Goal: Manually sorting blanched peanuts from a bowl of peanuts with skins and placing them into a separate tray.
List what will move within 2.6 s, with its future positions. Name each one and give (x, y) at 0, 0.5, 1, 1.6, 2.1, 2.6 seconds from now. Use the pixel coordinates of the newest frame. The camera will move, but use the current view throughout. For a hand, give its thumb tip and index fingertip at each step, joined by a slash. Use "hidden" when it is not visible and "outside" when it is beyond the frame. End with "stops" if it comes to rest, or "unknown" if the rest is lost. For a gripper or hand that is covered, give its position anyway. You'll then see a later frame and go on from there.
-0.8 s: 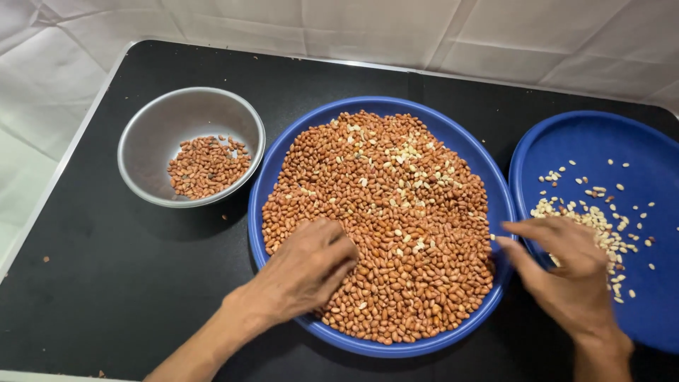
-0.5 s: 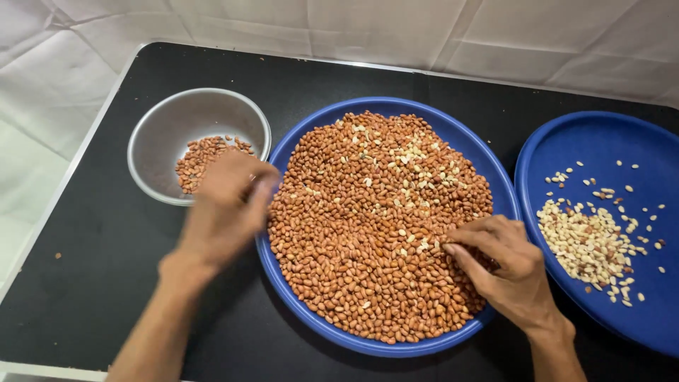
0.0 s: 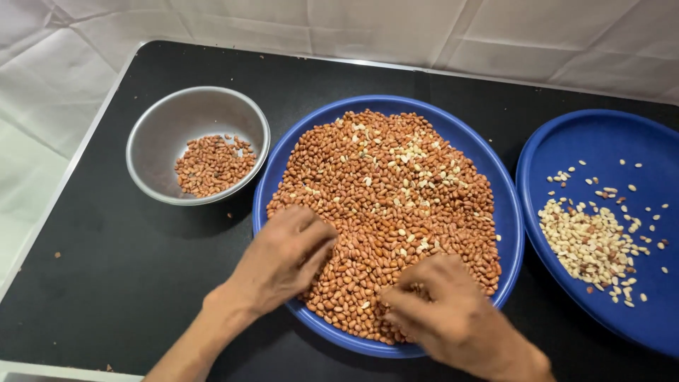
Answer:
left hand: (334, 245)/(332, 240) (344, 264)/(342, 261) (349, 275)/(343, 274) (230, 165)/(231, 156) (370, 280)/(371, 273) (314, 211)/(324, 209)
right hand: (386, 313)/(384, 293) (380, 297)/(386, 294) (366, 297)/(363, 292) (515, 270)/(516, 264) (570, 241)/(570, 238) (563, 239)/(564, 239)

